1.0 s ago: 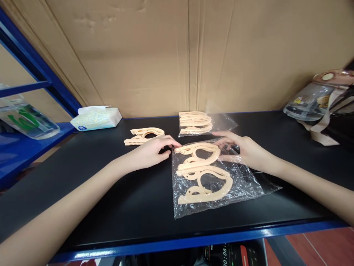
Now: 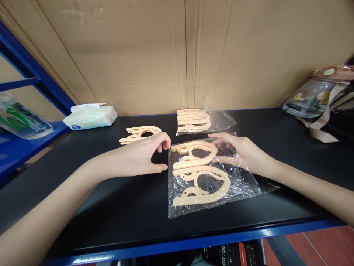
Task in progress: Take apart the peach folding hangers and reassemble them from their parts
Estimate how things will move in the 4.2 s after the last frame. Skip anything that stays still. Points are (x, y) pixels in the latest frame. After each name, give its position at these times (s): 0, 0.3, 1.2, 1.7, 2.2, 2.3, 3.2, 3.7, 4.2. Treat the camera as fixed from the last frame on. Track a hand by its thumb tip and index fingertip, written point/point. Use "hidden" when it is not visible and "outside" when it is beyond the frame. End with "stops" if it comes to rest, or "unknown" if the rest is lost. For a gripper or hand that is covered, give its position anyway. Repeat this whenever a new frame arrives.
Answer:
peach folding hanger: (142, 133) (142, 133) (142, 133) (143, 134) (144, 134) (143, 134) (166, 134) (206, 154) (205, 153)
left hand: (166, 166)/(167, 151) (170, 172)/(163, 165) (169, 148)/(162, 150) (147, 144)/(142, 120) (145, 141)/(140, 122) (145, 140)/(140, 121) (165, 146)/(164, 126) (199, 171)/(200, 139) (196, 171)/(196, 136)
right hand: (214, 160)/(208, 138) (214, 161)/(208, 139) (215, 159)/(207, 141) (213, 161)/(208, 140) (216, 161)/(207, 138) (219, 160)/(207, 135) (235, 137)/(220, 130) (222, 151)/(224, 156) (222, 150)/(223, 158)

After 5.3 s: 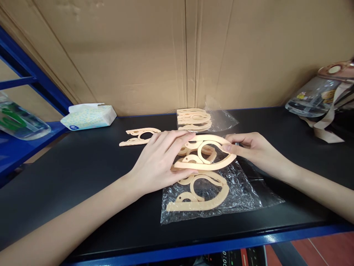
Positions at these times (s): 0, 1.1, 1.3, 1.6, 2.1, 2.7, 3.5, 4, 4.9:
clear plastic bag of peach hangers: (212, 186) (213, 178) (211, 167) (211, 167) stops
peach folding hanger: (194, 157) (194, 157) (197, 148) stops
peach folding hanger: (205, 152) (270, 147) (253, 157) (235, 166) (220, 171) (201, 178) stops
left hand: (198, 170)/(196, 136) (190, 218)/(192, 149) (191, 204)/(191, 143) (188, 203)/(190, 142) (169, 199)/(187, 144) (170, 195)/(189, 145) (172, 194)/(188, 143) (164, 180)/(181, 138) (173, 142)/(179, 138)
right hand: (221, 146)/(221, 156) (274, 156)/(254, 126) (261, 168)/(238, 135) (251, 182)/(223, 143) unknown

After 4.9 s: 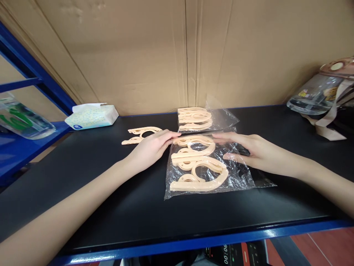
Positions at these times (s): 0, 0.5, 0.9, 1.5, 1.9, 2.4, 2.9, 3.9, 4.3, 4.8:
peach folding hanger: (142, 135) (142, 135) (142, 135) (142, 135) (142, 135) (144, 135) (146, 130) (211, 149) (214, 151) (220, 150)
left hand: (174, 140)/(180, 136) (176, 140)/(180, 136) (173, 139)/(179, 135) (173, 139)/(180, 135) (172, 138)/(180, 135) (149, 145)/(148, 119) (151, 137)/(145, 120) (196, 166)/(198, 132) (198, 166)/(200, 132) (203, 171)/(205, 129)
right hand: (226, 157)/(211, 135) (225, 155)/(212, 136) (225, 158)/(213, 135) (224, 178)/(211, 132) (223, 177)/(211, 132) (228, 174)/(213, 134) (234, 143)/(224, 124) (231, 144)/(238, 155) (223, 174)/(214, 130) (225, 168)/(218, 124)

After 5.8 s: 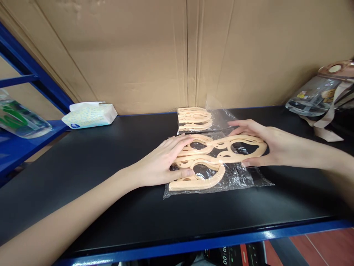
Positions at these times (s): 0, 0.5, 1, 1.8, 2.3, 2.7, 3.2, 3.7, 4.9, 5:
peach folding hanger: (236, 149) (213, 153) (203, 151) (198, 152) (196, 152) (196, 151) hidden hidden hidden hidden
left hand: (195, 175)/(197, 139) (195, 174)/(198, 140) (194, 165)/(196, 140) (193, 192)/(201, 137) (192, 161)/(196, 139) (191, 162)/(197, 139) (225, 187)/(222, 154) (239, 198)/(237, 167) (226, 174)/(226, 161) (225, 175)/(222, 150)
right hand: (242, 165)/(227, 125) (234, 165)/(218, 127) (227, 160)/(214, 130) (221, 160)/(211, 130) (219, 159)/(209, 133) (217, 157)/(208, 132) (233, 141)/(229, 125) (232, 135)/(223, 117) (220, 148)/(206, 145) (220, 149)/(207, 140)

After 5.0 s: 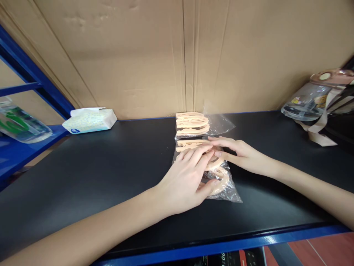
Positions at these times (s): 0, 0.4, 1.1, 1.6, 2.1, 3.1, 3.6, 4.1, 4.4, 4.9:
clear plastic bag of peach hangers: (206, 171) (206, 170) (217, 170) (221, 174) (232, 153) (188, 118) (187, 117) (187, 118) stops
left hand: (220, 181)/(218, 156) (217, 182)/(211, 156) (211, 128)/(210, 119) (223, 117)/(225, 121) (194, 130)/(201, 129) (190, 133)/(193, 133) (186, 134)/(195, 125) (199, 143)/(196, 123) (197, 158)/(192, 134) (190, 185)/(191, 156)
right hand: (216, 154)/(204, 145) (214, 151)/(217, 150) (217, 151)/(214, 135) (219, 155)/(214, 137) (230, 135)/(221, 121) (188, 108)/(193, 102) (194, 102)/(198, 96) (195, 115)/(189, 110) (204, 115)/(196, 110) (210, 186)/(196, 156)

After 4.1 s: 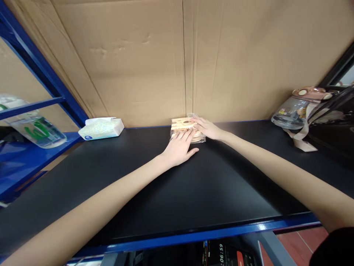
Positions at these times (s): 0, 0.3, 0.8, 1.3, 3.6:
left hand: (198, 148)/(195, 131) (196, 161)/(191, 140) (190, 184)/(190, 159) (190, 182)/(189, 160) unknown
right hand: (194, 124)/(189, 120) (201, 125)/(195, 120) (206, 184)/(195, 159) (205, 183)/(197, 161) (215, 256)/(213, 241)

